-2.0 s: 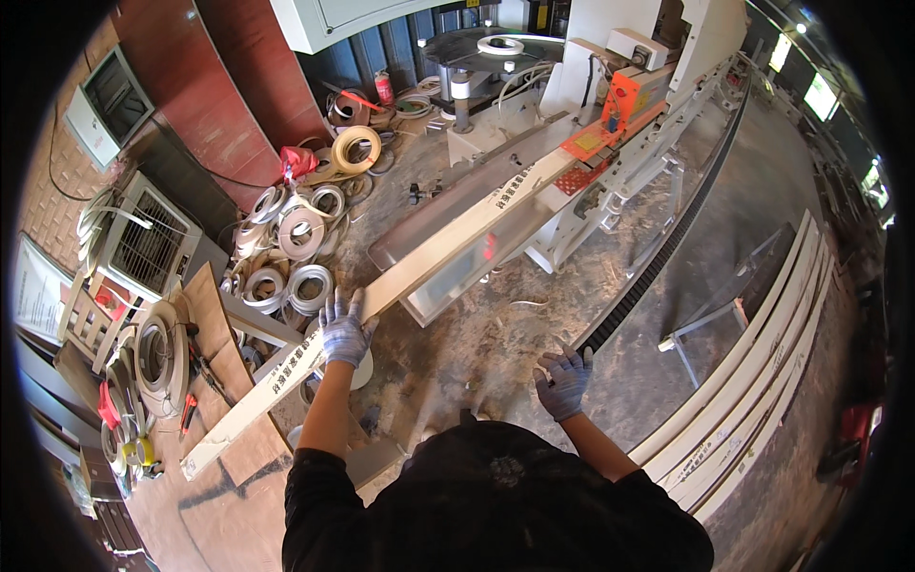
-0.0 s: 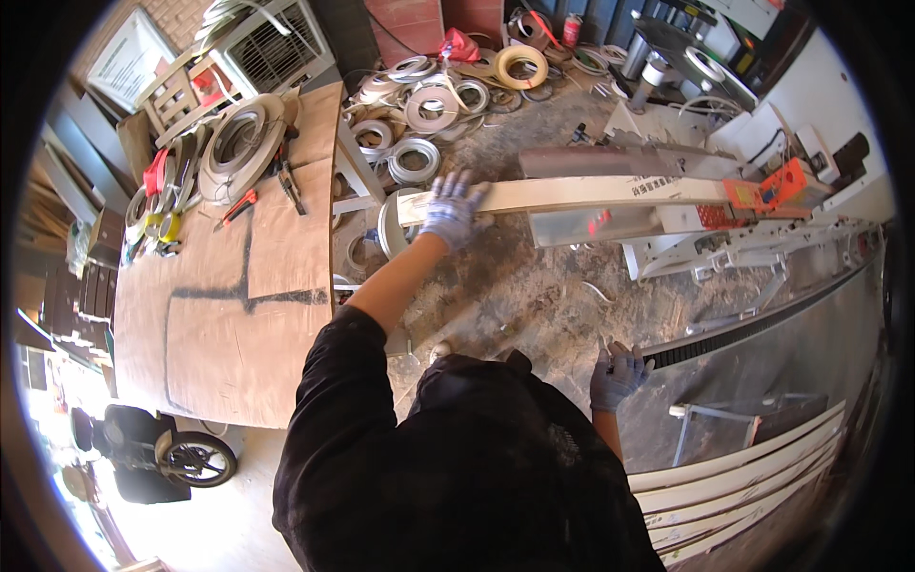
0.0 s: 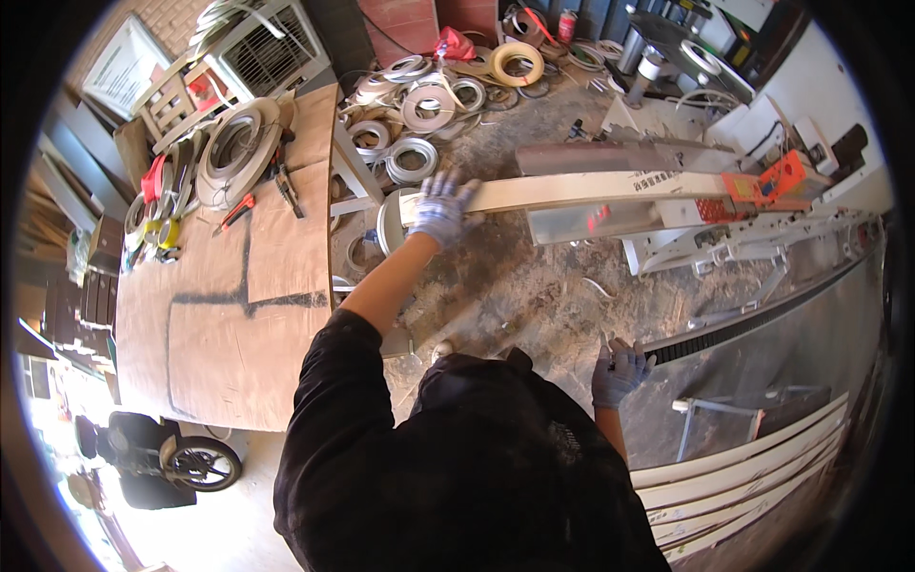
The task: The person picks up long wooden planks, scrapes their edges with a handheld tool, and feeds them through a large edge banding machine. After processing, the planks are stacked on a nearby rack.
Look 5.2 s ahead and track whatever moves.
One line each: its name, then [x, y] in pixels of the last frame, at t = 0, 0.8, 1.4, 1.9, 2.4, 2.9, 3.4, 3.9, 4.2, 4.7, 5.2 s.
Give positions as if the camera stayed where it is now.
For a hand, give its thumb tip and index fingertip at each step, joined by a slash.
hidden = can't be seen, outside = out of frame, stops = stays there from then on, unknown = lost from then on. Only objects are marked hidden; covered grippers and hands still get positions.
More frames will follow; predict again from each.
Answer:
long pale wooden plank with printed text: [608, 187] [652, 179] [678, 182] [692, 186] hidden hidden hidden hidden hidden hidden hidden
long pale wooden plank with printed text: hidden hidden hidden hidden hidden hidden [733, 500] [743, 515] [741, 517] [745, 526] [725, 528]
left hand: [483, 217]/[474, 178] [558, 242]/[564, 213] [555, 207]/[559, 182] [553, 207]/[557, 182] [551, 207]/[556, 184] [548, 204]/[552, 183] [559, 245]/[560, 214] [530, 418]/[546, 393] [491, 419]/[505, 398] [461, 422]/[474, 398] [446, 417]/[457, 398]
right hand: [606, 348]/[612, 344] [605, 345]/[613, 341] [592, 208]/[619, 197] [637, 197]/[642, 198] [660, 206]/[665, 207] [648, 374]/[657, 375] [587, 507]/[592, 524] [600, 481]/[612, 502] [613, 514]/[618, 536] [618, 514]/[629, 530] [620, 513]/[626, 532]

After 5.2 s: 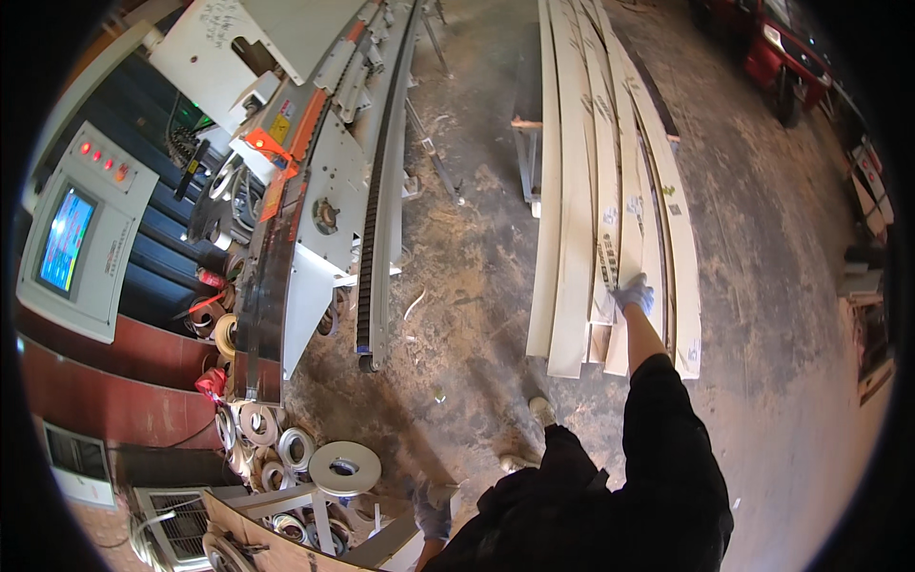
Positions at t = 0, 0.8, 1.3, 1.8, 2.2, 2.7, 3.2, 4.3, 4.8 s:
long pale wooden plank with chipped edge: [629, 179] [630, 221] [619, 219] [546, 248] [489, 374] [495, 449] [488, 514] outside [314, 549]
left hand: [444, 493]/[427, 481] [458, 465]/[441, 448] [466, 445]/[461, 427] [418, 447]/[437, 433] [324, 544]/[329, 526] [339, 538]/[346, 515] [294, 556]/[300, 538] outside outside
right hand: [610, 292]/[641, 276] [615, 341]/[635, 337] [600, 345]/[598, 354] [428, 458]/[438, 461] [566, 255]/[550, 259] [486, 435]/[486, 430] [634, 372]/[616, 373] [430, 361]/[414, 370] [309, 521]/[319, 525]

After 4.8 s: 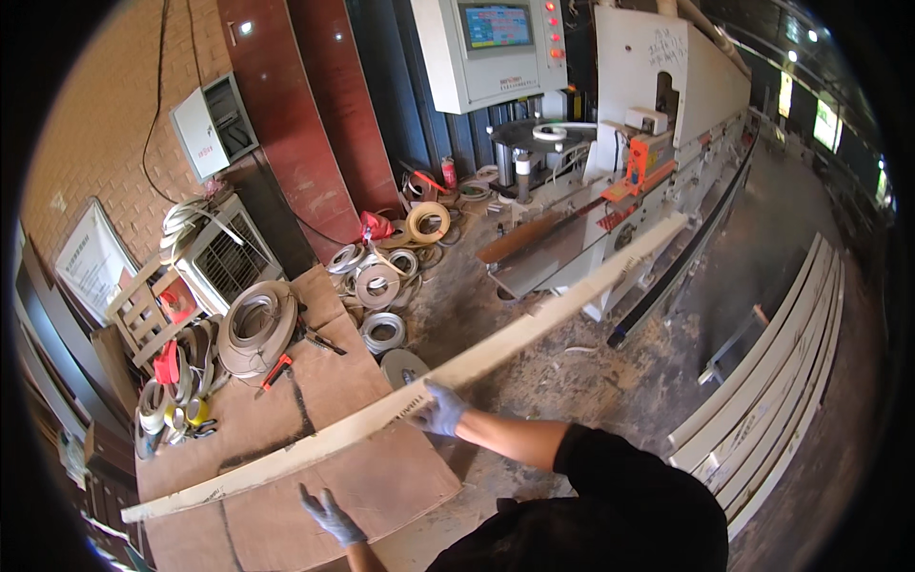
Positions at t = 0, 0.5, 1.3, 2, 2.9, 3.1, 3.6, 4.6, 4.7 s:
long pale wooden plank with chipped edge: [415, 398] [383, 367] [466, 303] [488, 282] [488, 284] [487, 283] [483, 286] [503, 274] [502, 275]
left hand: [321, 489]/[300, 484] [338, 531]/[315, 527] [403, 361]/[394, 342] [433, 332]/[423, 316] [491, 295]/[477, 285] [504, 298]/[490, 279] [487, 311]/[474, 292] [539, 265]/[533, 250] [537, 267]/[531, 250]
right hand: [423, 378]/[416, 389] [364, 362]/[361, 385] [525, 277]/[540, 257] [529, 276]/[545, 252] [565, 246]/[577, 229] [549, 276]/[557, 253] [518, 292]/[528, 265] [533, 272]/[542, 261] [530, 273]/[540, 261]

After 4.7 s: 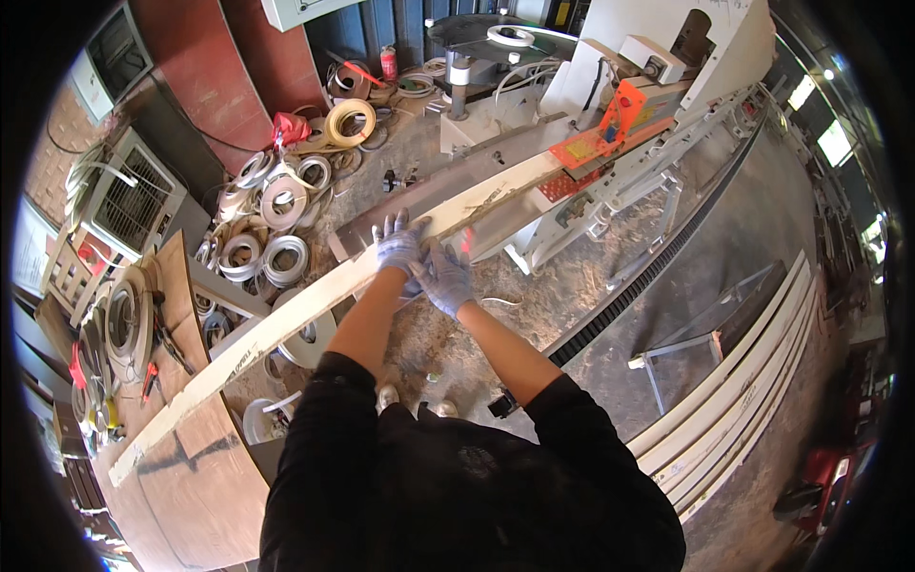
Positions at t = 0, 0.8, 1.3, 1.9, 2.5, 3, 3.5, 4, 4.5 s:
long pale wooden plank with chipped edge: [372, 262] [367, 267] [385, 256] [387, 253] [392, 251] [401, 247] [418, 233] [433, 225] [468, 206]
left hand: [427, 249]/[424, 221] [428, 250]/[422, 221] [391, 281]/[381, 250] [418, 264]/[412, 232] [405, 263]/[397, 236] [361, 294]/[354, 269] [407, 263]/[398, 236] [346, 301]/[338, 273] [401, 267]/[394, 234]
right hand: [407, 268]/[433, 240] [420, 255]/[449, 227] [439, 228]/[475, 205] [414, 243]/[445, 221] [429, 245]/[448, 226] [428, 234]/[456, 216] [393, 264]/[420, 238] [450, 221]/[466, 209] [525, 360]/[513, 342]

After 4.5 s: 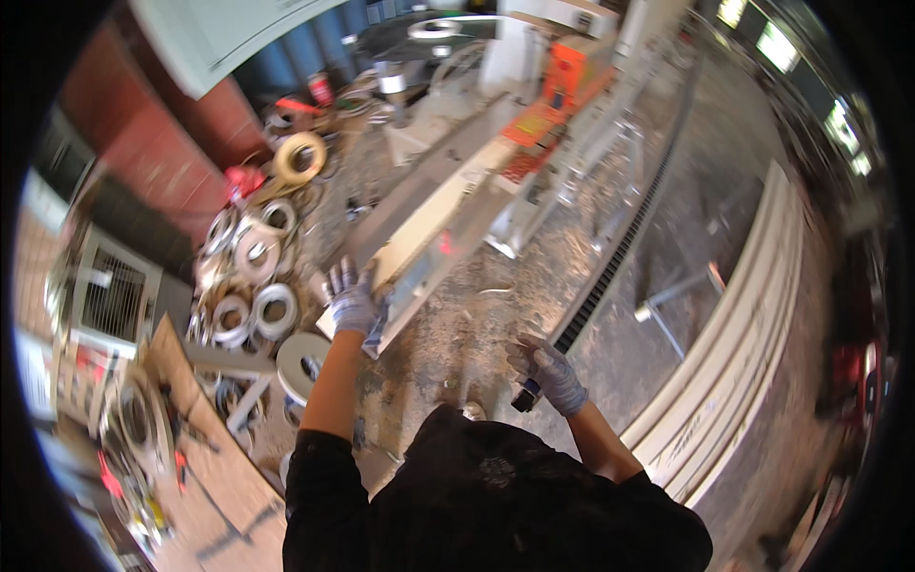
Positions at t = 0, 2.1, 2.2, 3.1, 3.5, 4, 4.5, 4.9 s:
long pale wooden plank with printed text: hidden [751, 392] [743, 400] [546, 502] outside [444, 563] [339, 448] [276, 418]
left hand: [387, 291]/[371, 261] [587, 482]/[586, 463] [592, 479]/[590, 463] [441, 524]/[439, 505] outside/[329, 570] [332, 566]/[342, 550] [288, 548]/[271, 551] [286, 545]/[267, 548]
right hand: [534, 351]/[518, 335] [631, 459]/[628, 454] [612, 470]/[610, 462] [547, 475]/[516, 478] [701, 374]/[678, 368] [679, 350]/[650, 344] [398, 363]/[399, 364] [346, 377]/[343, 383]

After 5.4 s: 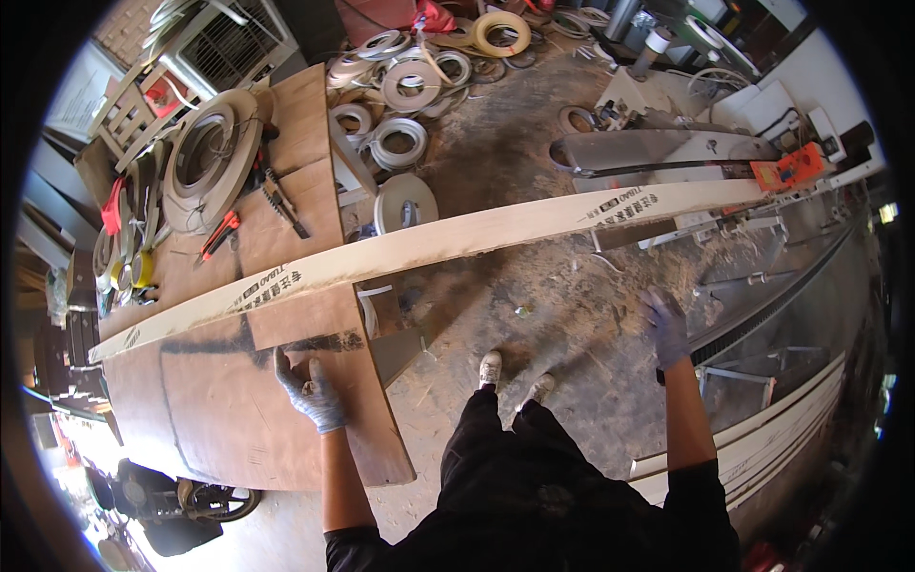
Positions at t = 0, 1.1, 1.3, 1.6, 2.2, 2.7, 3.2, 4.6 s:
long pale wooden plank with printed text: [443, 240] [543, 197] [546, 196] [538, 199] [566, 193] [573, 188] [569, 191] [612, 190]
left hand: [312, 359]/[279, 348] [373, 257]/[350, 223] [373, 256]/[349, 222] [379, 256]/[352, 223] [380, 266]/[345, 236] [390, 260]/[356, 228] [386, 264]/[352, 233] [592, 208]/[596, 177]
right hand: [651, 294]/[650, 284] [596, 209]/[641, 183] [596, 211]/[640, 184] [599, 214]/[638, 185] [639, 189]/[677, 184] [637, 195]/[676, 185] [641, 193]/[678, 183] [623, 200]/[657, 179]

